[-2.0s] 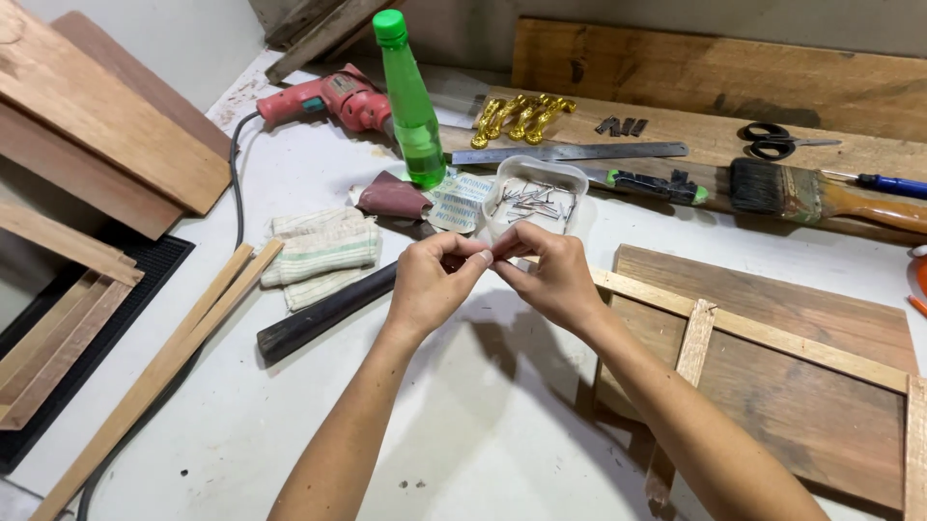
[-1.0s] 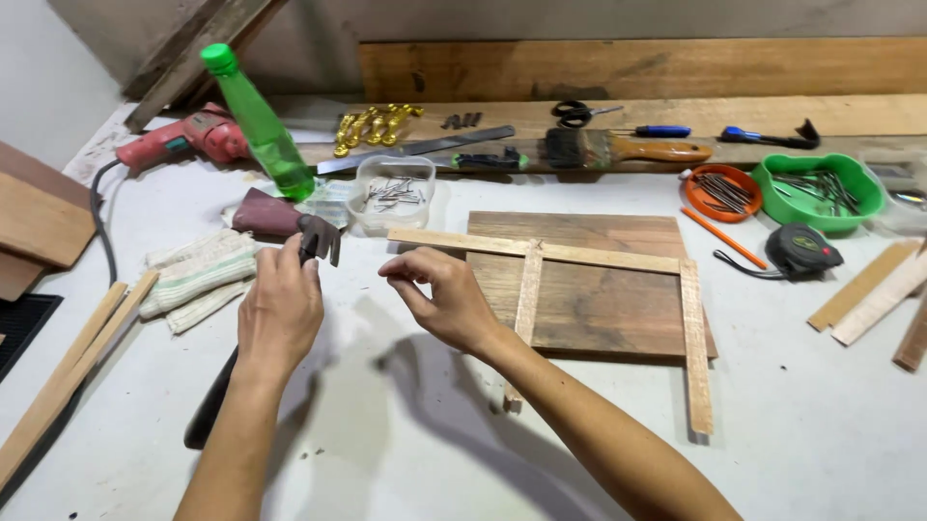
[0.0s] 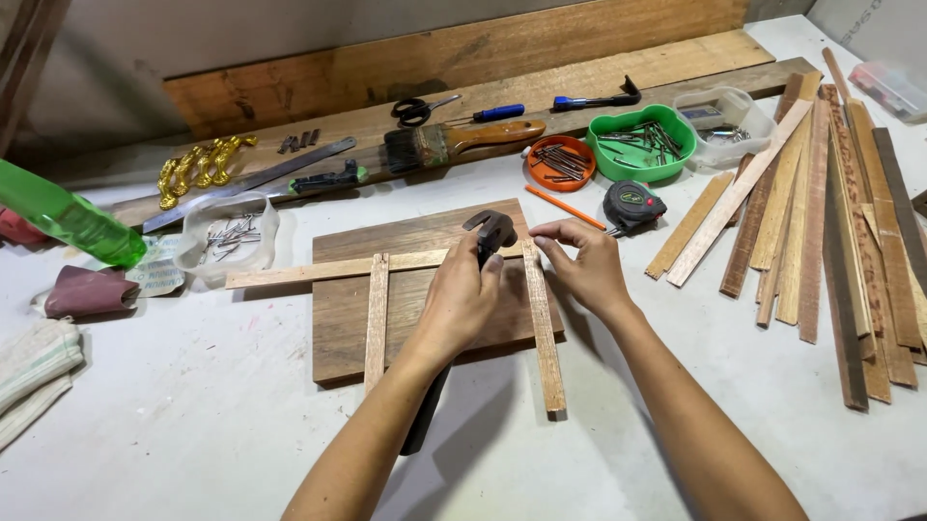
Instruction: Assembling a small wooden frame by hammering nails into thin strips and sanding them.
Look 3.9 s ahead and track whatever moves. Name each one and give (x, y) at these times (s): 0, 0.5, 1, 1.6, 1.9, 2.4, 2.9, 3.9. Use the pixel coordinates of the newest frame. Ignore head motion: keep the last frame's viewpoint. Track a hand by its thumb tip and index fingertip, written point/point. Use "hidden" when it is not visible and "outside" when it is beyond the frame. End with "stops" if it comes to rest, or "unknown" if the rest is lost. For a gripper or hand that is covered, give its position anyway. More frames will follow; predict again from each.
black-handled claw hammer: (452, 330) (459, 321) (462, 317) (470, 310) (474, 305) (475, 302) (474, 293) (475, 308)
left hand: (497, 258)/(487, 251) (504, 254)/(493, 243) (507, 254)/(492, 235) (513, 245)/(500, 229) (516, 241)/(504, 218) (521, 231)/(510, 207) (514, 227)/(513, 208) (513, 243)/(500, 224)
right hand: (537, 238)/(533, 230) (530, 241)/(526, 229) (532, 240)/(527, 225) (530, 237)/(533, 211) (532, 242)/(549, 210) stops

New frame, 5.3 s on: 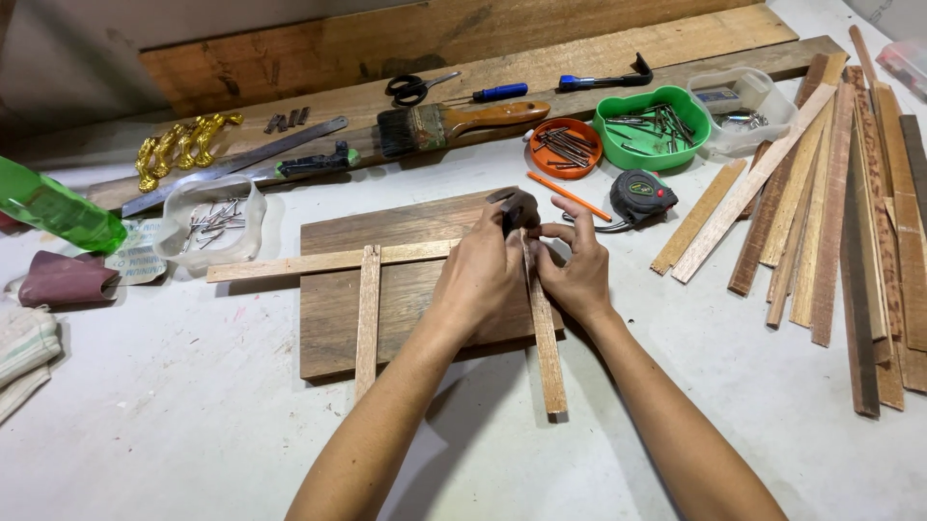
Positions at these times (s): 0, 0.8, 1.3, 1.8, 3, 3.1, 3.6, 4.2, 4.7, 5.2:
black-handled claw hammer: (469, 304) (470, 306) (471, 308) (468, 308) (370, 310) (362, 306) (279, 357) (285, 454) (297, 456) (248, 452)
wooden strip frame: (406, 253) (406, 253) (406, 253) (406, 253) (376, 260) (368, 257) (352, 266) (337, 293) stops
left hand: (514, 238)/(504, 215) (513, 236)/(509, 225) (512, 238)/(508, 226) (517, 228)/(514, 223) (409, 253)/(412, 236) (403, 251)/(403, 236) (308, 306)/(296, 273) (324, 389)/(298, 373) (340, 390)/(312, 367) (285, 371)/(260, 358)
right hand: (535, 245)/(557, 200) (538, 247)/(559, 208) (536, 245)/(556, 208) (537, 243)/(557, 207) (491, 228)/(487, 185) (482, 226)/(477, 185) (423, 275)/(411, 236) (375, 341)/(382, 275) stops

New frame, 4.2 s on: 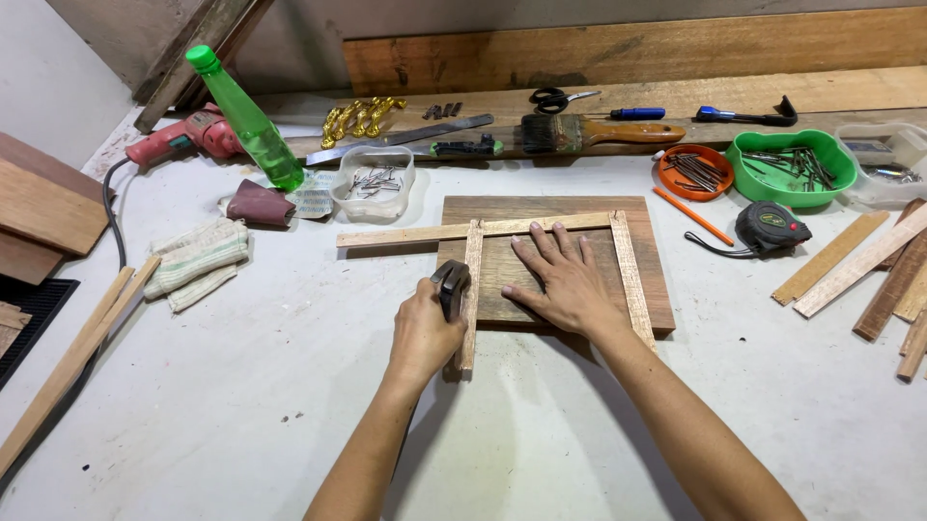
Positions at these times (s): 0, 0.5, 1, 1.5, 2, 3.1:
black-handled claw hammer: (426, 362) (433, 367) (405, 348) (404, 355) (406, 342) (406, 342)
left hand: (460, 321)/(442, 303) (472, 325)/(452, 301) (439, 295)/(420, 280) (435, 302)/(416, 283) (516, 276)/(500, 228) (541, 260)/(524, 218)
right hand: (505, 293)/(516, 242) (503, 294)/(515, 242) (502, 294)/(516, 243) (515, 292)/(528, 247) (539, 280)/(550, 235) (569, 250)/(586, 210)

